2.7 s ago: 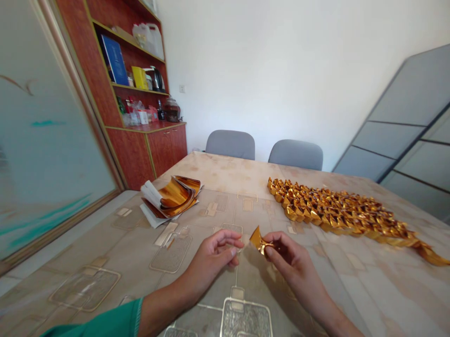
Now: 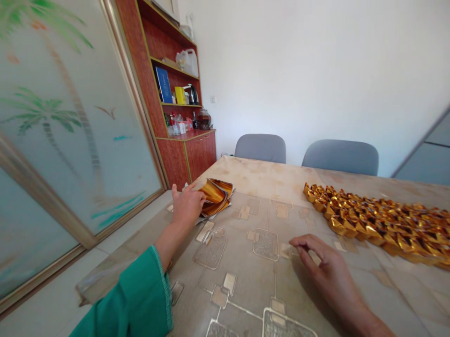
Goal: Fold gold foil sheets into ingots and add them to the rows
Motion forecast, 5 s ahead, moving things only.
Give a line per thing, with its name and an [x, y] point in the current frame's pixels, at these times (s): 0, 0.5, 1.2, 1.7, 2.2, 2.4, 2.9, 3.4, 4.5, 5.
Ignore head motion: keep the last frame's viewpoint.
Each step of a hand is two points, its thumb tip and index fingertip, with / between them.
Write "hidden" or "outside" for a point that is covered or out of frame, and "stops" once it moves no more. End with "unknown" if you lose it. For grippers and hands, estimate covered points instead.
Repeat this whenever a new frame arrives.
gold foil sheet with white back: [212, 192] [213, 198] [295, 268] [282, 248] [293, 295] [294, 294] [295, 286] [295, 276] [293, 273] [292, 272]
left hand: [202, 199]/[206, 207] [202, 197]/[208, 197] [281, 282]/[278, 290] [265, 245]/[255, 231] [277, 275]/[281, 274] [282, 293]/[286, 286] [273, 299]/[280, 297] [267, 282]/[287, 266] outside/[295, 284] outside/[295, 289]
right hand: [298, 247]/[291, 249] [297, 244]/[293, 246] [301, 246]/[290, 237] [307, 263]/[294, 261] [323, 335]/[309, 317] outside/[301, 328] [338, 334]/[315, 305] [309, 272]/[311, 289] [306, 266]/[313, 279] [305, 263]/[313, 275]

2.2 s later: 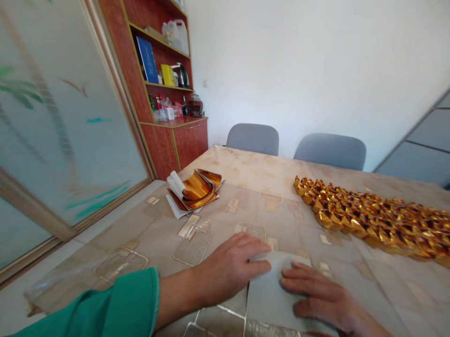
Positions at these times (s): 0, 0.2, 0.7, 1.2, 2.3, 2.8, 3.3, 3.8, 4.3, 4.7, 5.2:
gold foil sheet with white back: [277, 292] [279, 292] [281, 284] [281, 273] [279, 268] [278, 267] [281, 263] [280, 266] [279, 268] [282, 269] [281, 265]
left hand: [262, 272]/[266, 270] [266, 291]/[271, 283] [257, 297]/[264, 294] [252, 279]/[273, 263] outside/[280, 280] outside/[279, 284] outside/[279, 282] outside/[281, 280] [234, 307]/[253, 275] [273, 283]/[269, 284] [271, 275]/[266, 280]
right hand: [305, 330]/[292, 315] outside/[283, 327] [320, 331]/[299, 304] [295, 268]/[296, 284] [292, 260]/[298, 273] [292, 258]/[298, 269] [284, 295]/[277, 290] [296, 296]/[290, 298] [293, 295]/[295, 306] [289, 287]/[290, 295] [287, 279]/[290, 292]

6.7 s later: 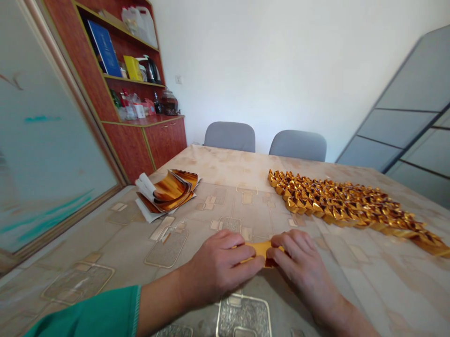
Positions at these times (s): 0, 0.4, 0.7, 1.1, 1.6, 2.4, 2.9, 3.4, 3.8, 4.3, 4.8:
gold foil sheet with white back: [261, 253] [255, 261] [254, 261] [256, 262] [257, 263] [258, 262] [258, 263] [256, 264] [257, 260] [257, 266] [256, 258]
left hand: [255, 268]/[261, 263] [242, 266]/[240, 271] [246, 276]/[243, 279] [241, 268]/[239, 271] [244, 264]/[238, 261] [244, 260]/[239, 259] [241, 259]/[239, 256] [244, 258]/[238, 252] [252, 289]/[261, 277] [250, 273]/[250, 270] [255, 257]/[246, 262]
right hand: [270, 256]/[270, 261] [268, 267]/[267, 272] [251, 278]/[252, 282] [259, 275]/[258, 287] [262, 267]/[264, 282] [264, 265]/[265, 278] [267, 266]/[264, 275] [265, 267]/[257, 267] [265, 268]/[258, 267] [264, 275]/[259, 272] [262, 263]/[260, 269]

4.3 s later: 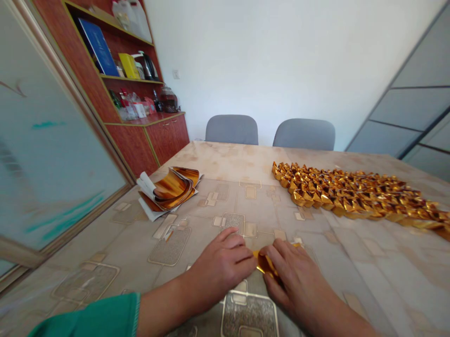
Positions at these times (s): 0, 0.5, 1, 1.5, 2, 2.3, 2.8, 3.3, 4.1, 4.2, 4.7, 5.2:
gold foil sheet with white back: [262, 262] [260, 254] [263, 251] [277, 292] [278, 289] [275, 259] [260, 284] [254, 279] [247, 272] [245, 268] stops
left hand: [255, 270]/[255, 266] [259, 254]/[250, 259] [249, 244]/[251, 247] [242, 252]/[242, 252] [245, 243]/[249, 246] [241, 228]/[241, 232] [244, 236]/[257, 230] [249, 266]/[251, 273] [239, 301]/[238, 304] [236, 296]/[235, 303] [233, 290]/[229, 293] [242, 326]/[246, 297]
right hand: [270, 271]/[264, 268] [267, 259]/[265, 265] [279, 253]/[272, 264] [278, 264]/[266, 243] [289, 266]/[274, 247] [275, 280]/[266, 243] [268, 283]/[254, 278] [263, 275]/[252, 271] [257, 290]/[256, 290] [255, 280]/[257, 288] [253, 268]/[254, 279] [253, 269]/[252, 276]

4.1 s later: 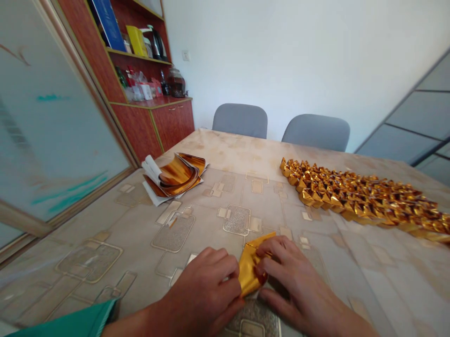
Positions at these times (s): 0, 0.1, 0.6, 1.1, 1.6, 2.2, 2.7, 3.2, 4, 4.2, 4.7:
gold foil sheet with white back: [251, 266] [249, 262] [248, 263] [248, 262] [248, 265] [251, 259] [255, 260] [258, 249] [245, 247] [243, 249] [248, 248]
left hand: [242, 294]/[241, 296] [238, 289]/[237, 296] [236, 282]/[231, 285] [245, 319]/[249, 290] outside/[246, 295] [252, 287]/[240, 279] [250, 273]/[258, 250] [246, 253]/[248, 256] [235, 250]/[235, 250] [228, 251]/[224, 248] [223, 246]/[230, 242]
right hand: [261, 285]/[260, 285] [259, 276]/[260, 284] [257, 263]/[258, 273] [256, 264]/[255, 270] [254, 269]/[255, 268] [257, 270]/[259, 272] [264, 242]/[256, 237] [275, 243]/[275, 253] [252, 286]/[239, 276] [254, 288]/[238, 276] [266, 243]/[257, 240]

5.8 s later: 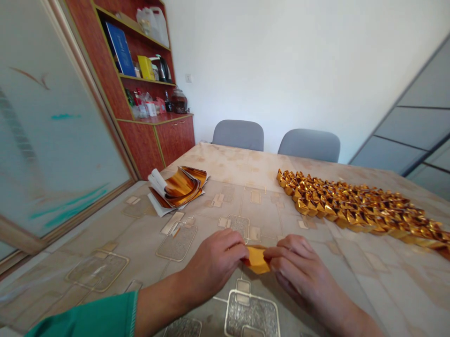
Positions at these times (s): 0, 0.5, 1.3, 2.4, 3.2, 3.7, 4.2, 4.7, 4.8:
gold foil sheet with white back: [257, 259] [250, 264] [250, 262] [245, 263] [242, 262] [243, 262] [252, 261] [248, 268] [248, 267]
left hand: [242, 255]/[246, 263] [237, 285]/[254, 281] [236, 278]/[244, 277] [235, 285]/[247, 280] [225, 282]/[236, 283] [229, 266]/[234, 272] [249, 263]/[245, 266] [245, 263]/[242, 260] [246, 263]/[245, 257]
right hand: [272, 265]/[269, 276] [260, 276]/[254, 276] [256, 254]/[258, 262] [254, 257]/[254, 261] [243, 265]/[252, 259] [240, 261]/[251, 258] [257, 251]/[255, 258] [254, 255]/[256, 259] [253, 254]/[256, 260]

